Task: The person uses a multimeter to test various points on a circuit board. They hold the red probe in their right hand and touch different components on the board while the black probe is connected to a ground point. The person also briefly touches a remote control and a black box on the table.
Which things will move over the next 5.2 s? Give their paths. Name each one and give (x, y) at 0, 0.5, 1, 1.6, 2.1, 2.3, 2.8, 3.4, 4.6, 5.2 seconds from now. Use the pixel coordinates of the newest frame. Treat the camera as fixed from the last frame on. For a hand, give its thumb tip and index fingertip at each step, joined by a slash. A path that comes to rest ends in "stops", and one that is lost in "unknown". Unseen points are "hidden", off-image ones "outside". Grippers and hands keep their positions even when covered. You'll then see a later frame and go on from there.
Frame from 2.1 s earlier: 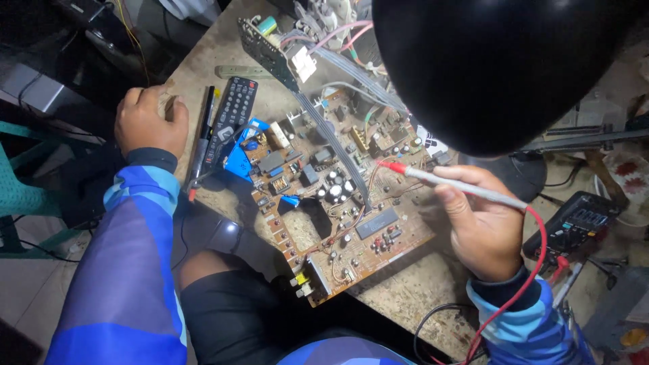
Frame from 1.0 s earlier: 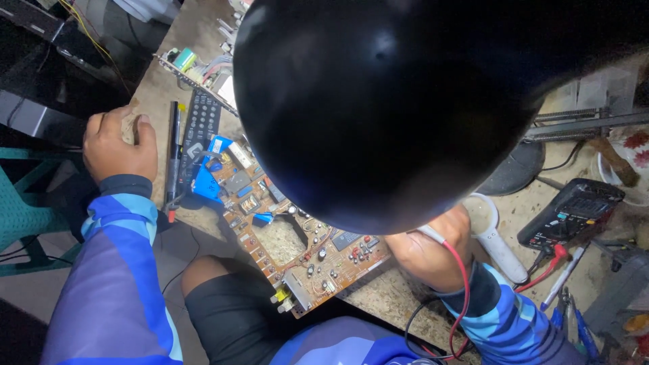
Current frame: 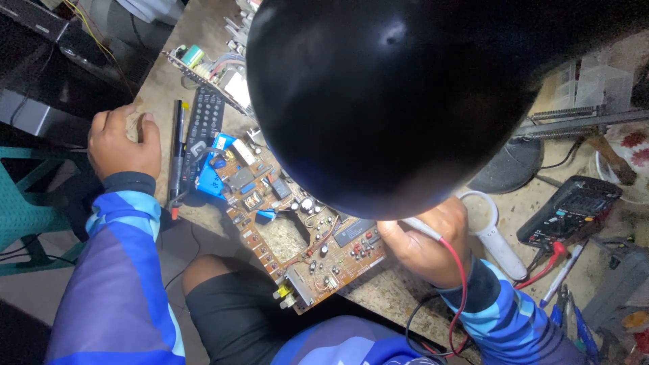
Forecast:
red and grey multimeter probe: (416, 224) (420, 223) (410, 224) (409, 224) (409, 225) (406, 227) (432, 223) (360, 291) (350, 280) (345, 322)
left hand: (146, 119)/(133, 107) (146, 119)/(134, 107) (146, 118)/(134, 107) (145, 118)/(134, 107) (146, 118)/(134, 107) (147, 118)/(133, 107) (146, 118)/(134, 106) (225, 272)/(220, 245) (184, 304)/(164, 293) outside/(254, 337)
right hand: (382, 200)/(401, 223) (384, 202)/(401, 220) (385, 197)/(402, 225) (382, 201)/(390, 220) (379, 202)/(386, 216) (383, 203)/(388, 217) (404, 199)/(417, 221) (348, 292)/(336, 281) (372, 284)/(360, 270) (366, 326)/(355, 310)

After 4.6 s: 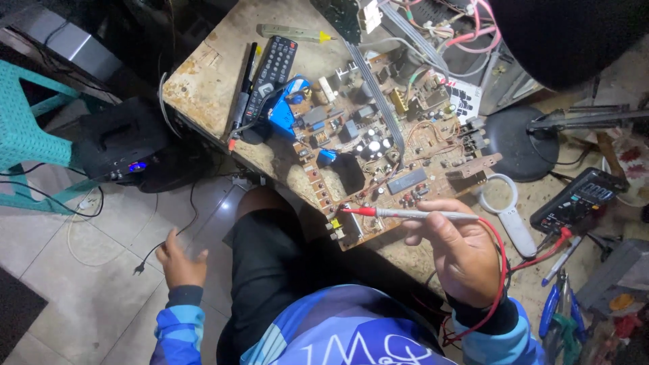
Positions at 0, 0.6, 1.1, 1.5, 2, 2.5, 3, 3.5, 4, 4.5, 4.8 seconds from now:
red and grey multimeter probe: (411, 214) (401, 250) (411, 282) (418, 285) (549, 187) (534, 168) (499, 202) (498, 193) (513, 178) (502, 174) (502, 173)
left hand: (201, 250)/(183, 236) (330, 271)/(328, 244) (358, 290)/(362, 280) (356, 287)/(364, 274) (218, 149)/(196, 130) (174, 50)/(145, 48) (177, 54)/(159, 62) (173, 56)/(158, 64) (176, 58)/(161, 67) stops
right hand: (433, 216)/(420, 206) (423, 252)/(410, 242) (415, 286)/(407, 273) (418, 282)/(423, 294) (547, 198)/(550, 188) (538, 175)/(537, 167) (501, 205)/(494, 198) (494, 208)/(495, 191) (488, 190)/(490, 182) (472, 186)/(480, 180) (473, 187)/(480, 179)

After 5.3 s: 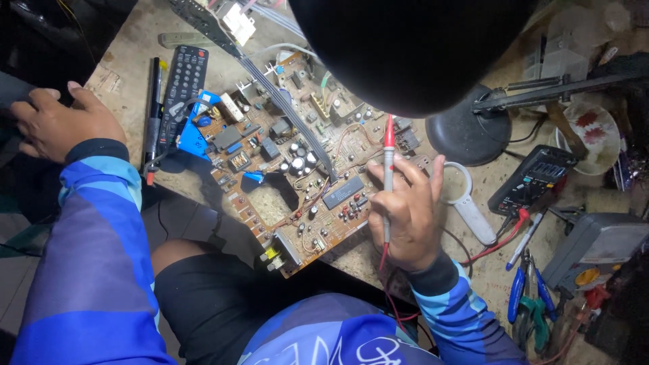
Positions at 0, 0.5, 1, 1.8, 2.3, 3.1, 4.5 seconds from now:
red and grey multimeter probe: (388, 177) (378, 179) (461, 178) (418, 221) (416, 220) (477, 196) (470, 130)
right hand: (373, 206)/(376, 204) (372, 195)/(370, 202) (436, 203)/(441, 194) (414, 221)/(401, 211) (412, 219)/(401, 207) (487, 197)/(480, 185) (452, 120)/(448, 117)

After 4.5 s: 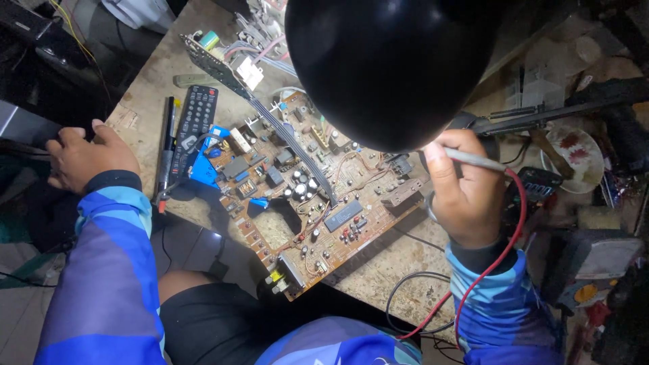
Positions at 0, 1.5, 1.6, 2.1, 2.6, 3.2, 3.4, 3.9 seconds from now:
red and grey multimeter probe: (452, 154) (444, 172) (452, 173) (464, 160) (488, 183) (423, 206) (387, 241) (427, 198)
left hand: (96, 125)/(84, 136) (94, 125)/(83, 136) (94, 125)/(83, 136) (94, 128)/(80, 135) (97, 125)/(83, 129) (111, 149)/(111, 142) (273, 270)/(270, 226) (153, 214)/(145, 212)
right hand: (436, 146)/(432, 143) (429, 163)/(425, 164) (432, 162)/(427, 161) (446, 147)/(442, 144) (471, 168)/(463, 168) (415, 214)/(408, 202) (383, 252)/(370, 239) (416, 202)/(412, 188)

